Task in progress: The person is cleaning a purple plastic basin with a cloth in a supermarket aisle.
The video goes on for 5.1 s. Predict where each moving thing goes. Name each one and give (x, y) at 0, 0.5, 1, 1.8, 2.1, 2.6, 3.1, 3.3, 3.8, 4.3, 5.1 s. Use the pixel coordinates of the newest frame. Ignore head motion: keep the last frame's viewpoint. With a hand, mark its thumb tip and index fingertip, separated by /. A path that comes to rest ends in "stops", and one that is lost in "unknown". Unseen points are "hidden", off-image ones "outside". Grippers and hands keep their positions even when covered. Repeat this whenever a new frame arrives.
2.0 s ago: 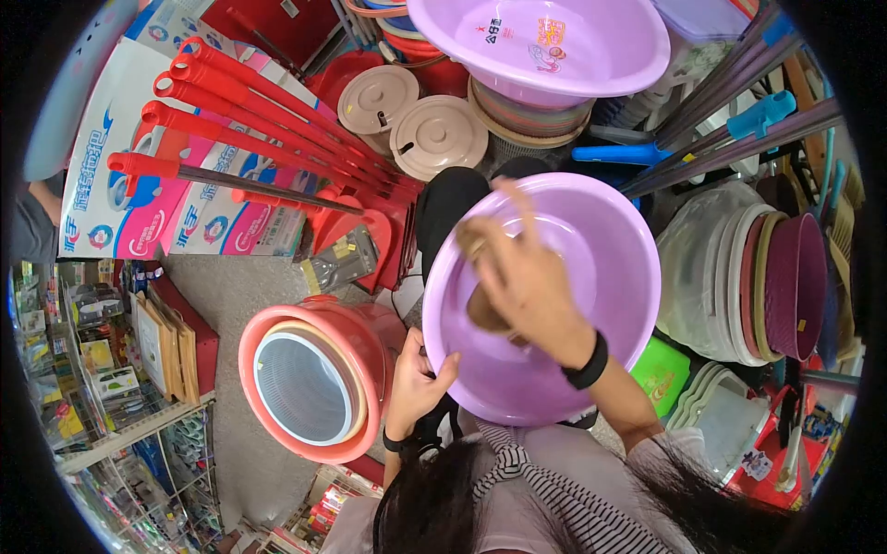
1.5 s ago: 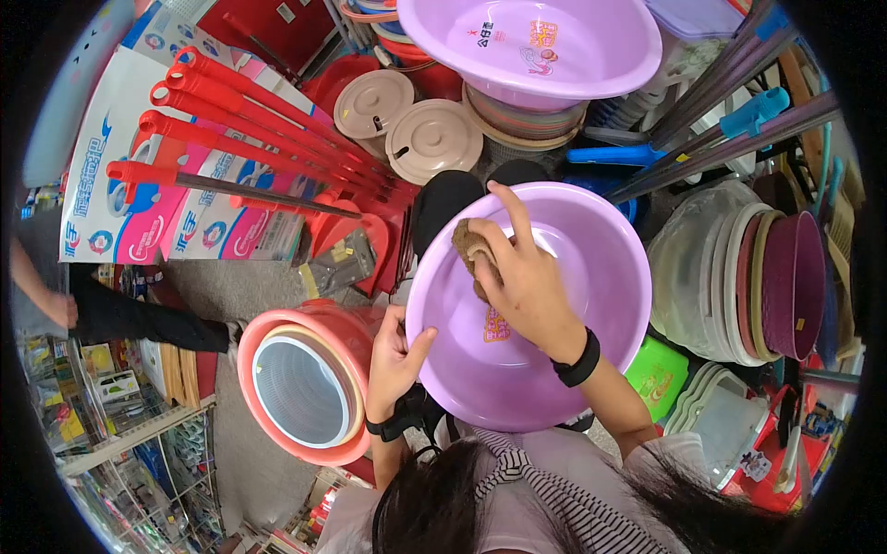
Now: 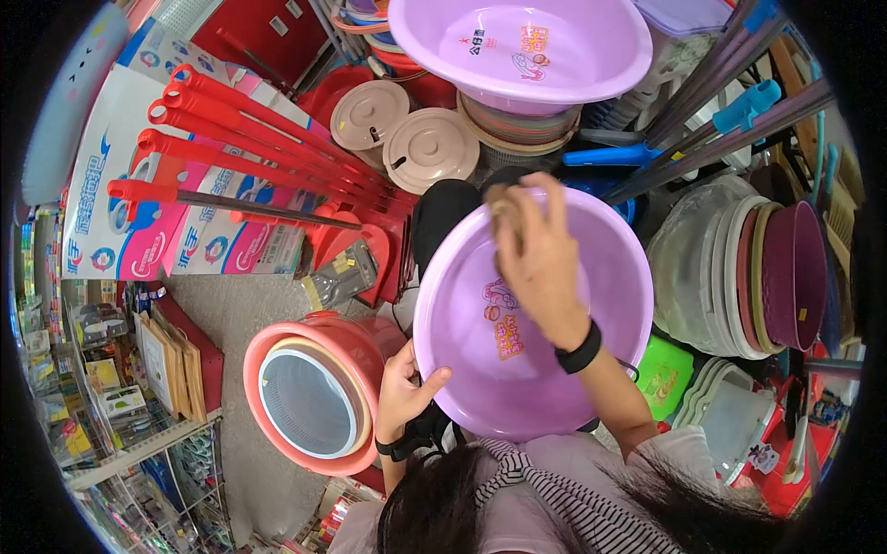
purple plastic basin: (532, 313) (530, 313) (534, 309) (519, 312) (520, 310) (522, 308) (524, 307) (524, 309) (518, 331) (517, 314) (516, 330)
brown cloth: (507, 229) (573, 261) (540, 274) (513, 311) (511, 317) (504, 312) (501, 306) (509, 311) (510, 325) (513, 289) (531, 387)
left hand: (449, 366)/(440, 336) (444, 368)/(437, 342) (436, 353)/(428, 340) (409, 337)/(399, 310) unknown
right hand: (521, 212)/(525, 191) (573, 214)/(579, 194) (522, 243)/(524, 230) (466, 292)/(467, 292) (450, 285)/(449, 285) (453, 290)/(448, 278) (444, 298)/(442, 281) (449, 298)/(446, 283) (468, 321)/(466, 307) (496, 265)/(494, 246) (503, 381)/(505, 382)

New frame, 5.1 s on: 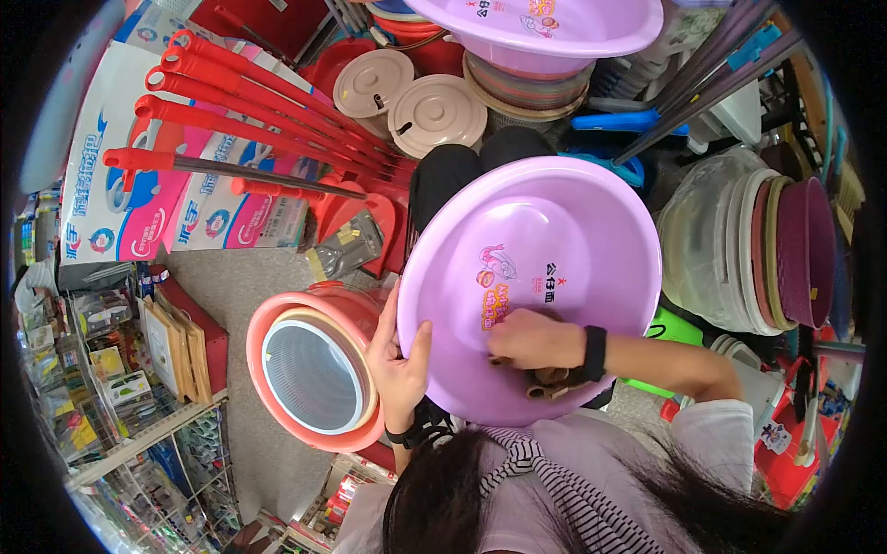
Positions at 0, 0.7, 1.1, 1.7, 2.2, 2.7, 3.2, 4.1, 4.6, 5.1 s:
brown cloth: (543, 355) (501, 298) (537, 320) (598, 264) (583, 221) (533, 264) (590, 250) (544, 245) (504, 270) (502, 267)
left hand: (426, 321)/(390, 281) (423, 315)/(392, 278) (418, 314)/(390, 277) (423, 319)/(394, 281) (427, 316)/(392, 276) (425, 317)/(393, 275) (425, 319)/(395, 278) (427, 309)/(394, 270) (431, 309)/(400, 269) (414, 304)/(396, 268)
right hand: (514, 349)/(516, 350) (458, 292)/(454, 284) (484, 362)/(486, 356) (564, 300)/(561, 295) (535, 220)/(534, 216) (460, 309)/(460, 300) (556, 259)/(560, 254) (526, 210)/(531, 206) (471, 259)/(470, 244) (470, 249)/(472, 236)

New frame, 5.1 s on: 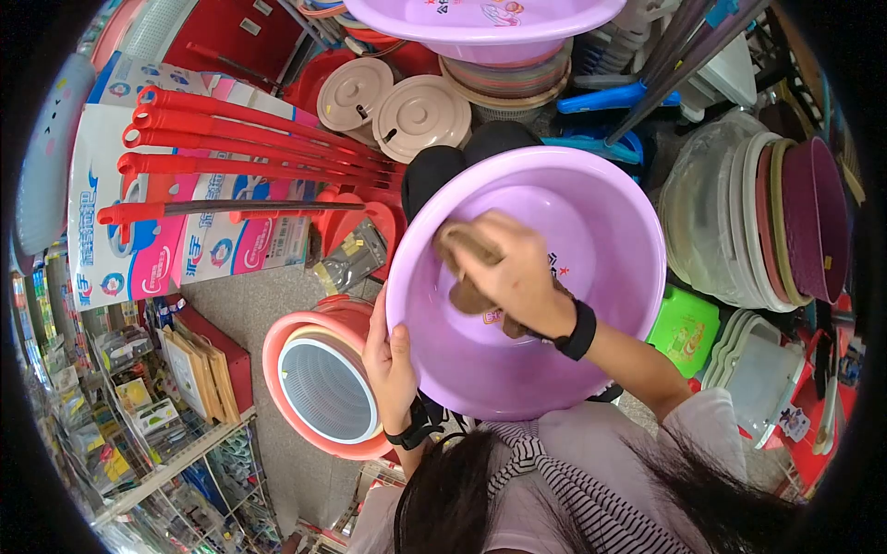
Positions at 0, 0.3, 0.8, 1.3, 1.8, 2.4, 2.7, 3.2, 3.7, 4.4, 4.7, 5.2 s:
brown cloth: (485, 274) (500, 299) (498, 277) (495, 266) (522, 276) (533, 257) (581, 270) (555, 336) (508, 309) (525, 286) (526, 289) (493, 279)
left hand: (401, 321)/(384, 284) (399, 313)/(385, 278) (405, 313)/(388, 275) (406, 308)/(391, 271) (426, 297)/(398, 256) (432, 309)/(399, 270) (428, 317)/(393, 277) (431, 314)/(400, 276) (432, 316)/(403, 280) (421, 323)/(391, 292) stops
right hand: (450, 260)/(451, 247) (437, 314)/(429, 300) (450, 264)/(453, 251) (470, 222)/(478, 218) (456, 293)/(453, 280) (506, 218)/(506, 212) (579, 251)/(571, 241) (527, 353)/(536, 349) (459, 280)/(457, 268) (465, 277)/(463, 271) (461, 279)/(464, 273) (464, 254)/(472, 246)

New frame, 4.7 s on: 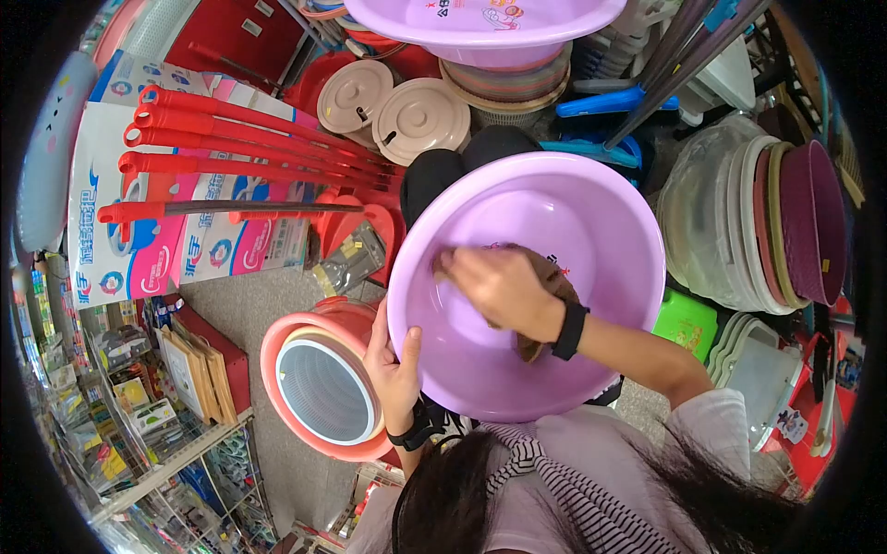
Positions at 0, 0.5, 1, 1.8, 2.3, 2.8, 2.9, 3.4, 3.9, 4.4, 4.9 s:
purple plastic basin: (527, 287) (530, 285) (531, 280) (529, 282) (560, 273) (543, 283) stops
brown cloth: (524, 292) (490, 282) (471, 288) (561, 214) (507, 212) (504, 280) (504, 268) (496, 262) (499, 253) (509, 255) (515, 285)
left hand: (416, 326)/(387, 294) (421, 326)/(390, 290) (427, 320)/(392, 281) (417, 329)/(389, 292) (473, 364)/(453, 316) (417, 327)/(427, 316) (416, 330)/(428, 322) (409, 327)/(428, 322) (412, 321)/(428, 315) (412, 316)/(429, 301) (415, 325)/(433, 301)
right hand: (459, 282)/(462, 276) (462, 257)/(470, 248) (442, 281)/(443, 263) (578, 158)/(592, 137) (504, 187)/(506, 157) (439, 325)/(434, 302) (450, 287)/(453, 263) (464, 262)/(475, 237) (471, 245)/(487, 235) (487, 225)/(493, 219) (465, 284)/(470, 275)

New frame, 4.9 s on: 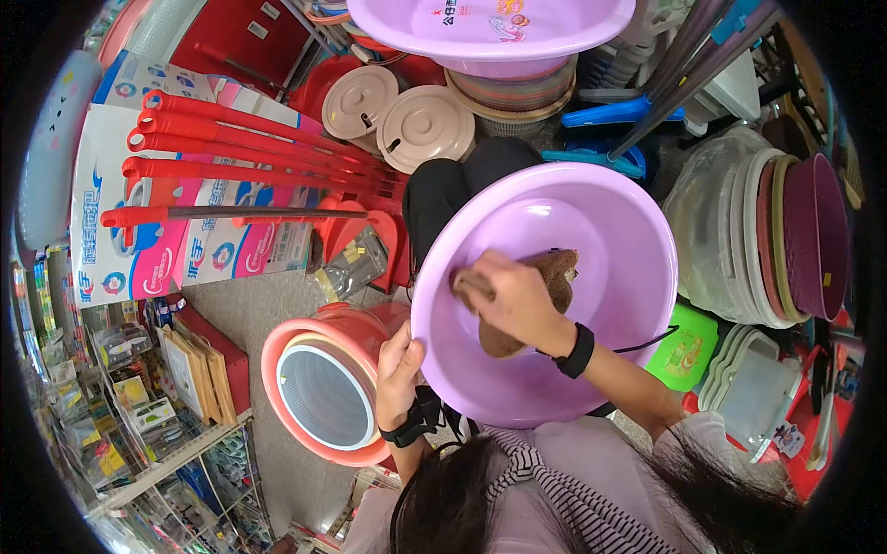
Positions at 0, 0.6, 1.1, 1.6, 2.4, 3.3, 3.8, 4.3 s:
brown cloth: (516, 298) (502, 259) (514, 257) (506, 271) (518, 275) (588, 300) (571, 341) (530, 268)
left hand: (415, 337)/(433, 313) (407, 342)/(425, 313) (403, 346)/(425, 320) (407, 348)/(427, 320) (405, 346)/(425, 341) (420, 357)/(436, 353) (414, 349)/(436, 341) (399, 346)/(422, 330)
right hand: (466, 296)/(471, 287) (482, 258)/(492, 247) (495, 241)/(502, 227) (491, 234)/(500, 230) (491, 257)/(490, 251) (584, 271)/(584, 271) (533, 366)/(532, 364) (506, 259)/(519, 249)

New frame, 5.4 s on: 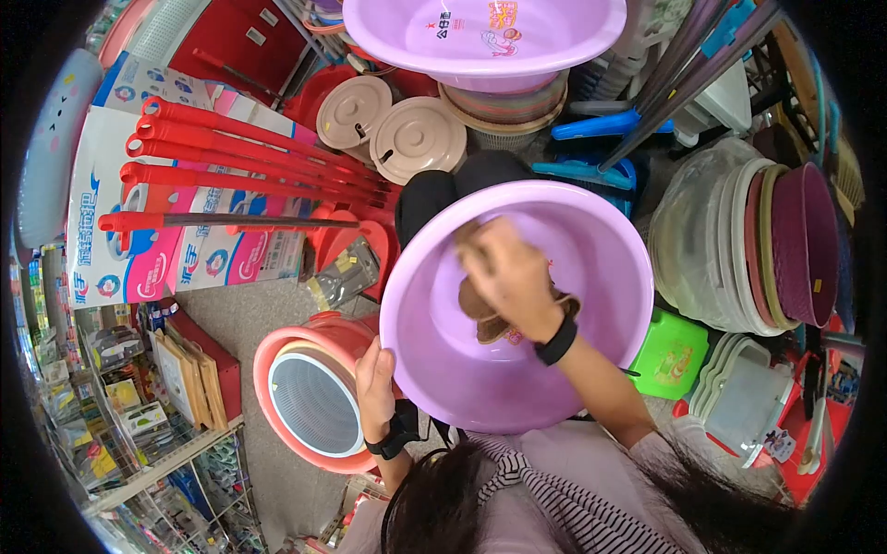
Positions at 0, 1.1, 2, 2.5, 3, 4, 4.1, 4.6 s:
purple plastic basin: (517, 306) (518, 311) (515, 309) (528, 304) (536, 297) (539, 304) (559, 299) (542, 305)
brown cloth: (495, 287) (552, 301) (506, 287) (499, 283) (470, 284) (556, 239) (559, 235) (524, 267)
left hand: (382, 349)/(402, 332) (386, 359)/(411, 345) (382, 353)/(407, 337) (393, 352)/(417, 332) (410, 343)/(435, 332) (424, 337)/(428, 323) (460, 364)/(462, 335) (434, 336)/(426, 343)
right hand: (451, 274)/(466, 268) (557, 264)/(556, 263) (495, 260)/(510, 254) (489, 241)/(500, 232) (445, 270)/(453, 251) (571, 189)/(580, 164) (566, 187)/(573, 163) (524, 250)/(526, 222)

